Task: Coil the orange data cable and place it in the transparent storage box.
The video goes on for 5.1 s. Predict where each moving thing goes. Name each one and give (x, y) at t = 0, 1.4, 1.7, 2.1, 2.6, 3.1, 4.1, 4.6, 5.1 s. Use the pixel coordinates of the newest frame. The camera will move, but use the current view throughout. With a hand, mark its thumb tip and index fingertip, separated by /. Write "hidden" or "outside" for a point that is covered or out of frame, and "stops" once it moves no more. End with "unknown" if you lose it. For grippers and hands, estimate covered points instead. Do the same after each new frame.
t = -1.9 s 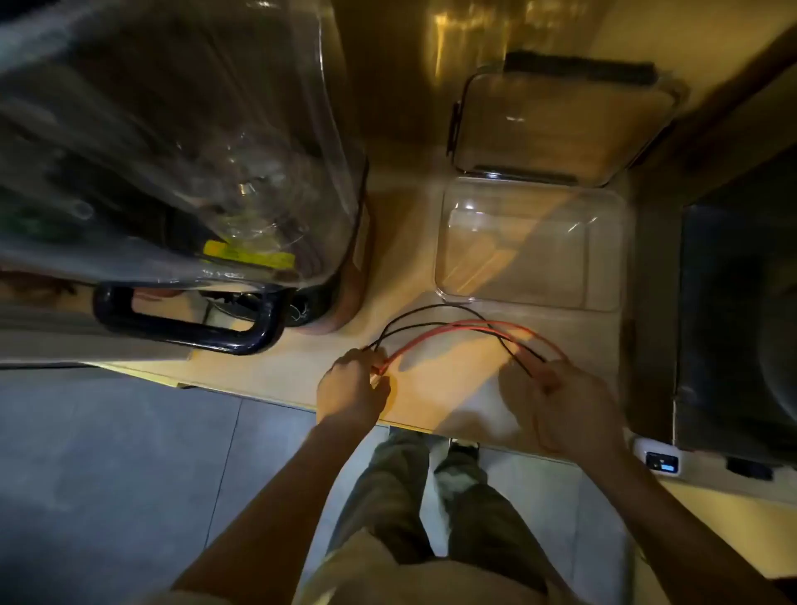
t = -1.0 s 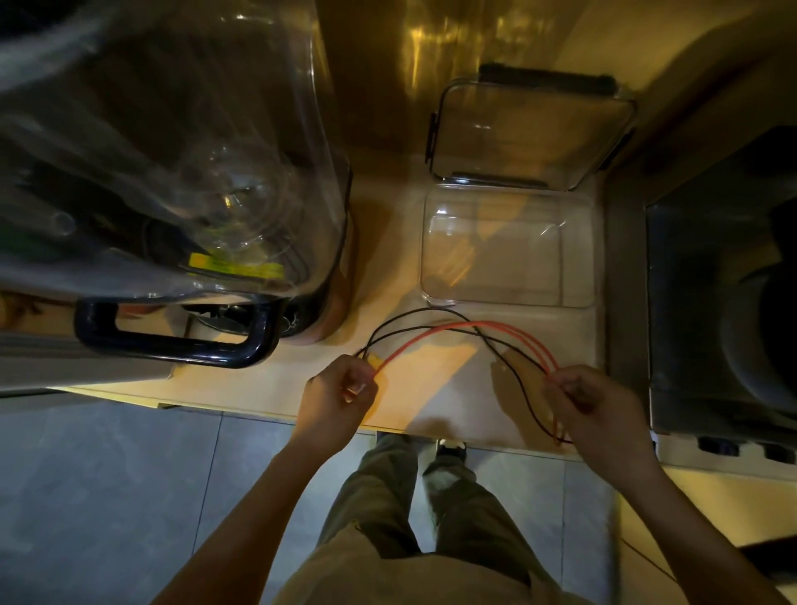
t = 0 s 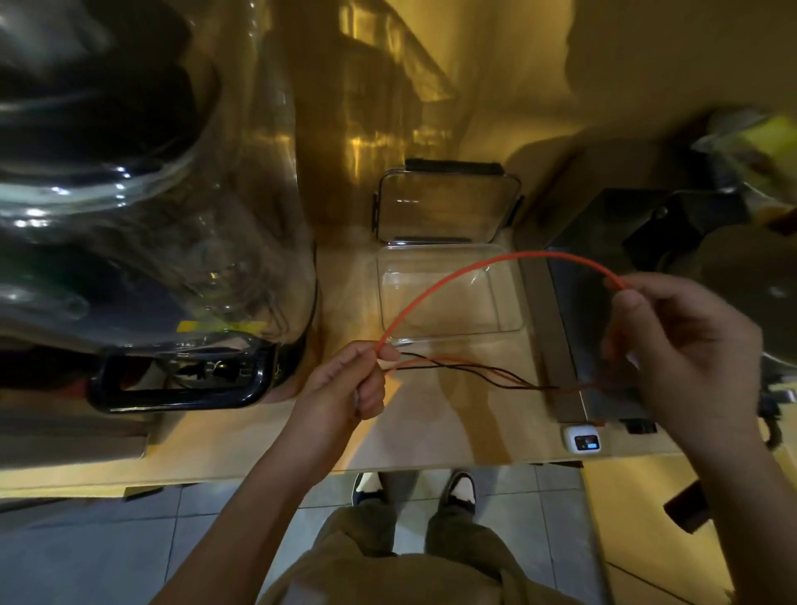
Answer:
orange data cable: (517, 256) (684, 115) (681, 44) (536, 282) (486, 321) (467, 335) (457, 318) (459, 307) (464, 314)
left hand: (373, 353)/(398, 357) (313, 231)/(316, 245) (341, 239)/(353, 242) (422, 262)/(456, 245) (486, 304)/(506, 303) (451, 342)/(471, 330) (356, 297)/(335, 324) (369, 288)/(359, 324) (369, 282)/(369, 318)

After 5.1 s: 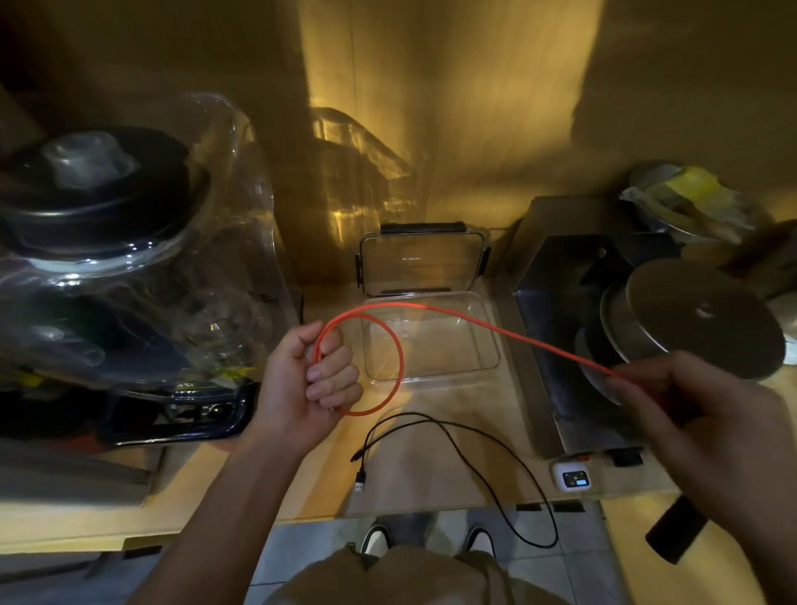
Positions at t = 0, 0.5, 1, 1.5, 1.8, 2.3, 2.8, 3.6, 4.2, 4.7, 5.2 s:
orange data cable: (398, 342) (428, 344) (406, 357) (393, 371) (391, 349) (406, 370) (405, 374) (391, 390) (378, 357) (394, 366) (408, 376)
left hand: (329, 323)/(325, 351) (362, 325)/(361, 350) (348, 314)/(355, 327) (379, 299)/(399, 311) (414, 313)/(431, 328) (446, 381)/(436, 409) (378, 353)/(348, 389) (359, 349)/(329, 382) (347, 304)/(375, 308) (427, 352)/(437, 319) (424, 355)/(446, 389)
right hand: (609, 383)/(606, 384) (579, 417)/(594, 447) (489, 451)/(508, 464) (450, 435)/(471, 455) (441, 417)/(460, 438) (451, 411)/(465, 389) (497, 358)/(496, 355) (517, 328)/(519, 320) (453, 399)/(421, 385) (416, 427)/(409, 399) (437, 353)/(437, 348)

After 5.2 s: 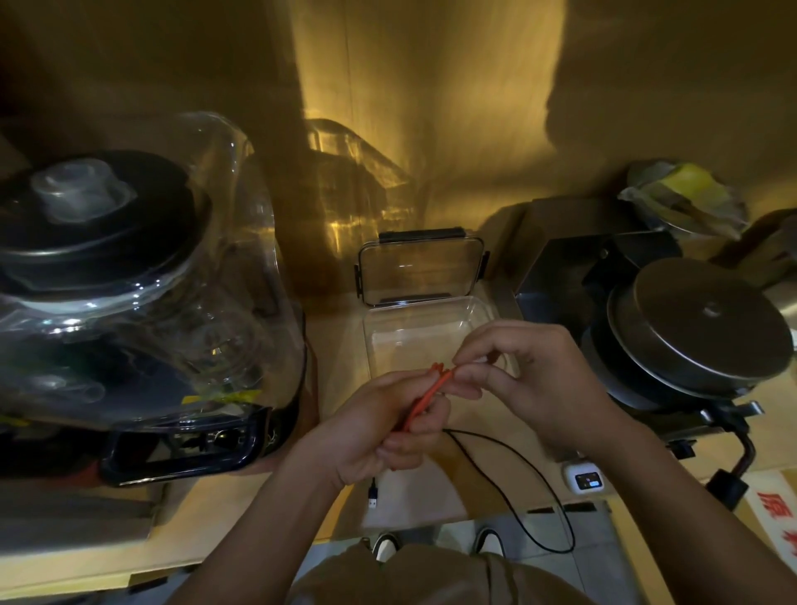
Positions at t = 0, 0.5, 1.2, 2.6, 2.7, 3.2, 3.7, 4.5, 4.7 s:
orange data cable: (427, 397) (432, 421) (429, 418) (410, 381) (415, 375) (428, 344) (419, 340) (408, 342) (407, 345)
left hand: (441, 373)/(467, 408) (430, 362)/(407, 393) (415, 363)/(430, 385) (370, 354)/(390, 366) (375, 351)/(395, 363) (394, 340)/(410, 351) (394, 334)/(388, 334) (409, 349)/(377, 326) (406, 353)/(378, 326)
right hand: (456, 371)/(455, 365) (461, 362)/(440, 360) (444, 366)/(436, 362) (439, 374)/(424, 382) (447, 365)/(431, 372) (452, 328)/(445, 328) (433, 335)/(429, 331) (424, 348)/(422, 336) (425, 351)/(424, 343)

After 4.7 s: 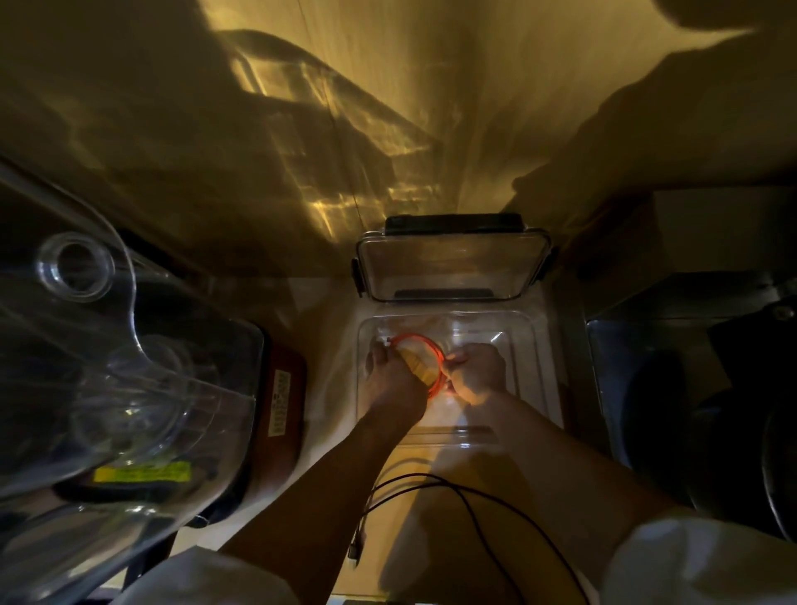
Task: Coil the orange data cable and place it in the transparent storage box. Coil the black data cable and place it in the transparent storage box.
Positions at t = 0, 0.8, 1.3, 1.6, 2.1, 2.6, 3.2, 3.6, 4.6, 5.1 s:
black data cable: (461, 496) (461, 496) (461, 496) (450, 486) (450, 478) (437, 471) (437, 466) (427, 467) (428, 496) (395, 538)
left hand: (415, 383)/(384, 337) (390, 410)/(400, 412) (348, 535)/(353, 543) (369, 558)/(364, 564) (373, 567)/(369, 579) (360, 548)/(367, 544) (336, 538)/(345, 512) (313, 502)/(334, 519) (258, 477)/(275, 499) (299, 479)/(332, 428)
right hand: (445, 370)/(443, 364) (446, 387)/(447, 392) (478, 514)/(490, 555) (492, 547)/(494, 567) (479, 580)/(487, 597) (496, 571)/(478, 565) (502, 545)/(486, 551) (513, 529)/(507, 535) (507, 553)/(501, 568) outside

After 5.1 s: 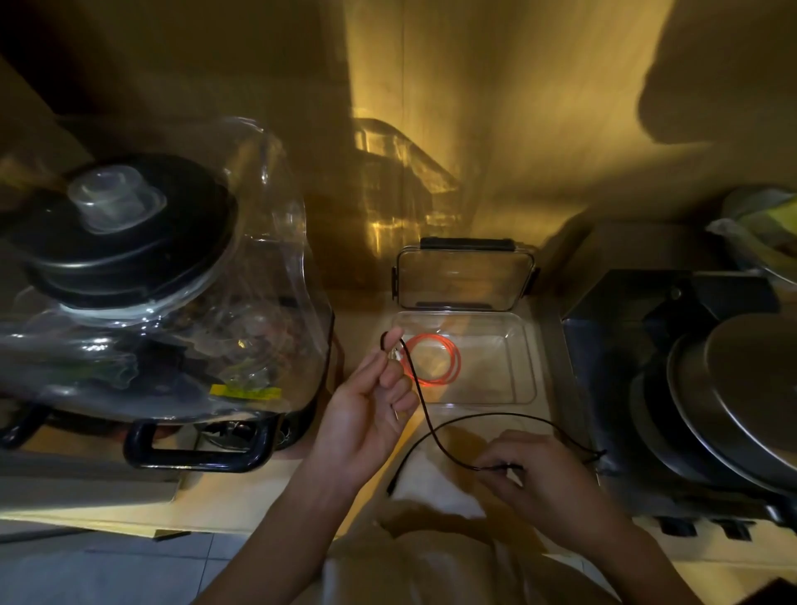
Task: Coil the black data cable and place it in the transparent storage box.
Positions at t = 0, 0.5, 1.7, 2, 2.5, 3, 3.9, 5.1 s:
black data cable: (433, 430) (433, 433) (452, 404) (448, 399) (442, 381) (437, 334) (455, 406) (417, 376)
left hand: (388, 354)/(406, 330) (453, 394)/(454, 339) (406, 371)/(374, 400) (396, 361)/(365, 392) (383, 333)/(402, 345) (334, 305)/(366, 272) (463, 415)/(488, 384) (373, 344)/(427, 325)
right hand: (479, 477)/(471, 469) (473, 481)/(466, 473) (557, 379)/(553, 370) (549, 376)/(552, 377) (524, 413)/(511, 418) (551, 412)/(541, 408) (513, 405)/(498, 406) (519, 399)/(495, 375)

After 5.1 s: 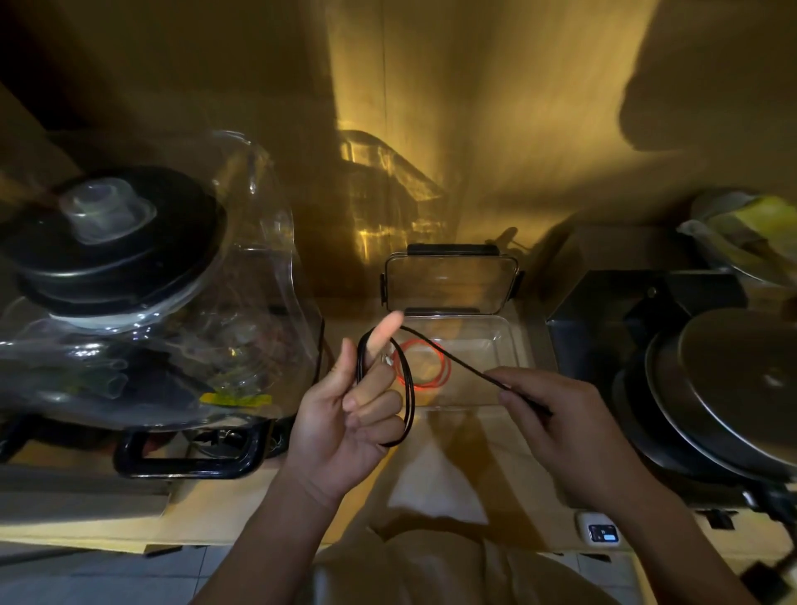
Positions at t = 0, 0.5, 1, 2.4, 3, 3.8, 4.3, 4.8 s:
black data cable: (405, 377) (403, 372) (403, 405) (431, 406) (429, 413) (448, 413) (457, 412) (466, 412)
left hand: (361, 346)/(413, 326) (370, 342)/(413, 320) (398, 357)/(415, 319) (425, 370)/(432, 390) (415, 366)/(433, 378) (428, 373)/(444, 392) (436, 383)/(456, 395) (438, 386)/(466, 393)
right hand: (503, 396)/(480, 373) (457, 438)/(432, 412) (428, 459)/(427, 459) (474, 393)/(459, 379) (451, 425)/(455, 420) (470, 410)/(462, 428) (476, 401)/(465, 425) (482, 401)/(474, 411)

